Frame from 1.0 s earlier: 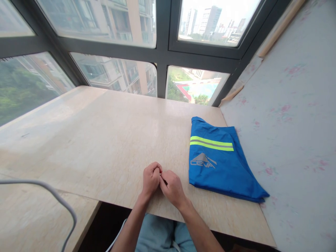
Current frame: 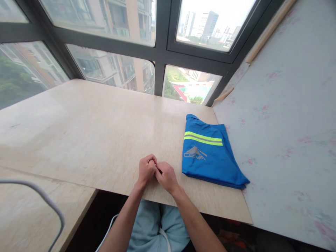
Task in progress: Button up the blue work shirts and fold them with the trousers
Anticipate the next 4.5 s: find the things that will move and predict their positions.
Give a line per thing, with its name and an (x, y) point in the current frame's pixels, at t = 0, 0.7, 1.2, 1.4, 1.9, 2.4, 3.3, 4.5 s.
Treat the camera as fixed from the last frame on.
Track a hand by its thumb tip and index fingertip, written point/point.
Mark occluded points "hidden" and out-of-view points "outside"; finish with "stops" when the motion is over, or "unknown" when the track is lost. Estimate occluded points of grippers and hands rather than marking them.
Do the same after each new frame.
bright blue work shirt with reflective stripes: (208, 153) (208, 153) (208, 153) (208, 153) (208, 153) (208, 153) (207, 149) (162, 144)
left hand: (153, 163)/(155, 166) (153, 164)/(156, 166) (153, 163)/(157, 165) (153, 163)/(157, 165) (153, 162)/(156, 163) (153, 162)/(156, 161) (208, 176)/(210, 174) (148, 160)/(147, 159)
right hand: (155, 167)/(156, 174) (155, 167)/(157, 175) (155, 167)/(157, 176) (155, 167)/(157, 176) (155, 169)/(157, 176) (191, 184)/(187, 192) (234, 176)/(235, 177) (175, 158)/(176, 146)

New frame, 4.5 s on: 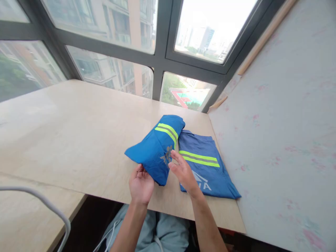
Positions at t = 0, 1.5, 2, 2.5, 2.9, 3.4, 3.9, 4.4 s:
bright blue work shirt with reflective stripes: (158, 148) (144, 161) (148, 159) (153, 162) (151, 163) (148, 147) (132, 114) (128, 149)
left hand: (142, 164)/(142, 163) (83, 191)/(72, 187) (109, 162)/(95, 155) (104, 146)/(102, 152) (97, 136)/(98, 142) (99, 114)/(100, 116) (54, 124)/(51, 124) (92, 184)/(103, 175)
right hand: (170, 163)/(171, 151) (192, 179)/(193, 178) (179, 147)/(184, 136) (181, 135)/(182, 135) (180, 131)/(184, 130) (175, 108)/(179, 111) (188, 111)/(195, 110) (180, 184)/(172, 179)

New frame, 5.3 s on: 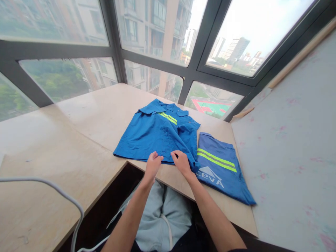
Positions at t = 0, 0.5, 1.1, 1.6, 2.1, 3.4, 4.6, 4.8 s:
left hand: (163, 156)/(159, 152) (160, 155)/(157, 149) (171, 156)/(165, 152) (167, 155)/(167, 154) (166, 155)/(168, 157) (165, 158)/(167, 160) (162, 153)/(163, 155) (159, 155)/(160, 159)

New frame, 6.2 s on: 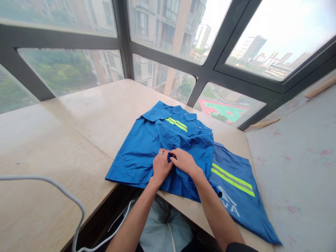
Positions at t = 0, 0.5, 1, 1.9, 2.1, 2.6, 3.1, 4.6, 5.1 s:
left hand: (170, 158)/(170, 152) (171, 159)/(172, 153) (168, 158)/(172, 155) (165, 154)/(169, 153) (159, 152)/(160, 150) (159, 154)/(163, 152) (175, 144)/(173, 138) (174, 147)/(173, 146) (174, 149)/(173, 148)
right hand: (171, 158)/(169, 157) (173, 157)/(175, 160) (176, 160)/(174, 160) (177, 157)/(178, 158) (180, 154)/(182, 155) (197, 148)/(196, 152) (191, 158)/(190, 160) (177, 146)/(176, 145) (174, 148)/(173, 146)

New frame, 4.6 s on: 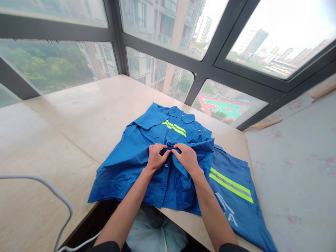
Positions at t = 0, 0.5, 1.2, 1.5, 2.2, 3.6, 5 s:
left hand: (170, 151)/(169, 150) (169, 153)/(169, 151) (166, 153)/(168, 152) (166, 153)/(167, 151) (164, 153)/(167, 155) (167, 152)/(167, 149) (167, 146)/(170, 143)
right hand: (173, 150)/(172, 149) (170, 153)/(169, 150) (171, 152)/(171, 154) (172, 152)/(172, 154) (171, 152)/(170, 153) (178, 153)/(181, 156) (178, 152)/(171, 143)

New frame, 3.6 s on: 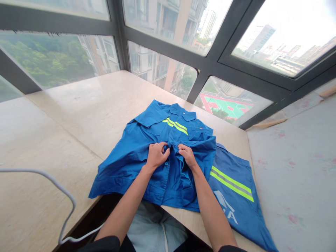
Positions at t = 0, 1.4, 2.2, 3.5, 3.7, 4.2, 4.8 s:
left hand: (168, 149)/(168, 146) (169, 143)/(171, 140) (166, 141)/(172, 140) (163, 146)/(166, 147) (167, 142)/(169, 141) (171, 144)/(170, 140) (170, 144)/(173, 142)
right hand: (179, 150)/(182, 154) (180, 149)/(172, 140) (173, 142)/(172, 142) (183, 144)/(183, 142) (181, 146)/(176, 138) (183, 149)/(176, 145) (186, 143)/(177, 136)

